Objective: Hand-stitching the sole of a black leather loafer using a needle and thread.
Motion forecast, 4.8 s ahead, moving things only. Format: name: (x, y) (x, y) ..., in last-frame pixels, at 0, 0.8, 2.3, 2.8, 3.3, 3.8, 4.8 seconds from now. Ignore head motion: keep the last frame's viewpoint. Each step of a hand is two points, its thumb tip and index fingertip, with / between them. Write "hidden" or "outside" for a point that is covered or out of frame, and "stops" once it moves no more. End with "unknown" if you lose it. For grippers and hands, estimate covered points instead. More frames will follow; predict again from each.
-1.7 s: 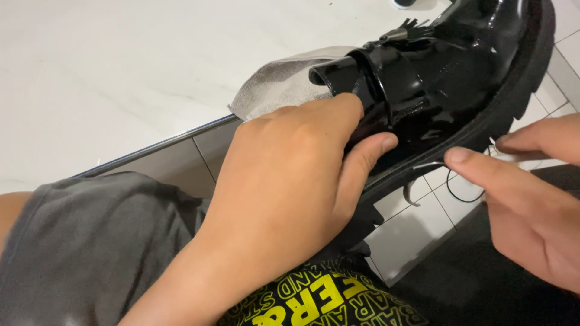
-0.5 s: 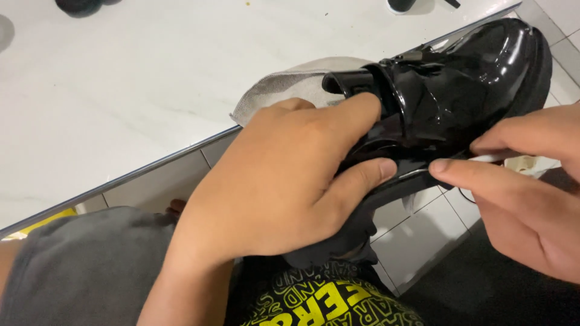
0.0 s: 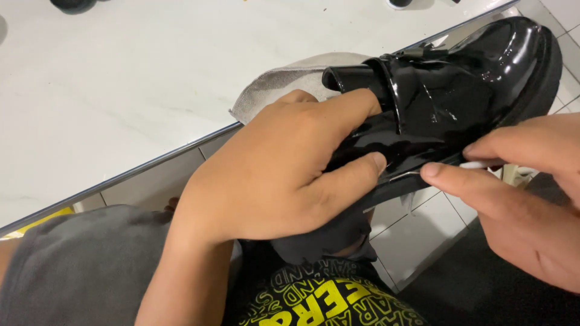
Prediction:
right hand: (487, 187)/(429, 165) (508, 185)/(432, 165) (506, 184)/(431, 161) (503, 182)/(426, 161) (511, 178)/(432, 162) (503, 180)/(428, 159) (491, 188)/(423, 160)

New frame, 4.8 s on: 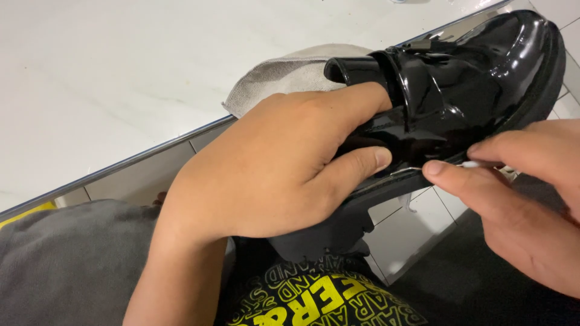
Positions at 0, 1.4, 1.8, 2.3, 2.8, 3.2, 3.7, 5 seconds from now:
right hand: (491, 186)/(426, 157) (500, 174)/(430, 159) (507, 175)/(433, 159) (498, 182)/(429, 159) (499, 184)/(431, 158) (500, 182)/(428, 156) (516, 175)/(438, 158) (461, 199)/(429, 159)

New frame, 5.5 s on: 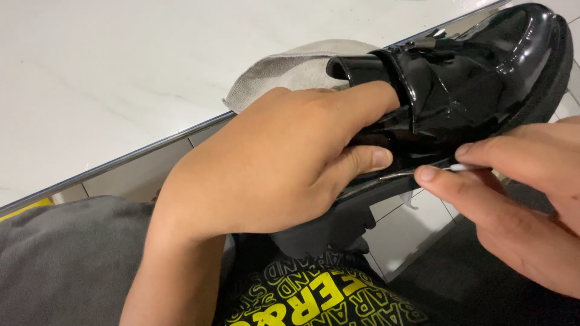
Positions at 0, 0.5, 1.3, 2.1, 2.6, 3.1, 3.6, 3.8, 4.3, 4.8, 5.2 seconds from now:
left hand: (381, 153)/(359, 141) (380, 155)/(362, 142) (382, 155)/(373, 137) (381, 154)/(368, 140) (382, 153)/(372, 139) (383, 155)/(369, 141) (382, 153)/(369, 139) (384, 153)/(374, 138) (383, 153)/(370, 139) (381, 154)/(365, 141) (382, 154)/(370, 139)
right hand: (468, 171)/(423, 161) (461, 170)/(417, 165) (470, 185)/(419, 164) (478, 180)/(417, 162) (476, 190)/(421, 158) (481, 174)/(419, 163) (473, 179)/(414, 163) (475, 175)/(422, 160) (475, 162)/(419, 160) (480, 162)/(412, 161) (483, 156)/(414, 159)

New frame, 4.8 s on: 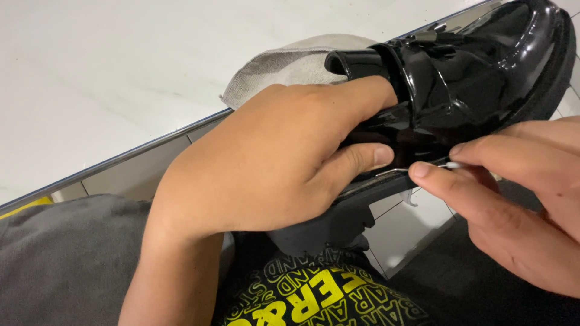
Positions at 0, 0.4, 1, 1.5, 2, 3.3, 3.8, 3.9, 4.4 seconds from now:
left hand: (379, 153)/(363, 139) (380, 152)/(368, 137) (382, 153)/(371, 135) (381, 151)/(374, 135) (381, 152)/(368, 137) (385, 154)/(378, 130) stops
right hand: (480, 160)/(411, 159) (484, 154)/(413, 157) (472, 168)/(419, 154) (456, 191)/(426, 150) (483, 170)/(425, 159) (473, 167)/(426, 159) (485, 158)/(418, 155) stops

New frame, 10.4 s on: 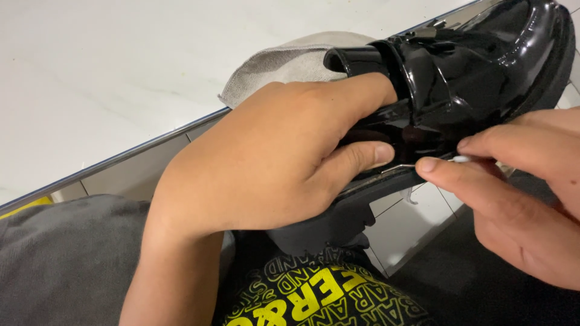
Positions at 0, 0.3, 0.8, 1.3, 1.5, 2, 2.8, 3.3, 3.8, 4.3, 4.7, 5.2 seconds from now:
right hand: (486, 155)/(420, 156) (482, 165)/(419, 157) (480, 161)/(417, 159) (488, 159)/(417, 155) (489, 169)/(419, 158) (486, 164)/(422, 156) (485, 162)/(419, 157) (494, 156)/(423, 157) (493, 158)/(420, 158) (492, 175)/(423, 155) (487, 168)/(421, 153) (490, 165)/(420, 154)

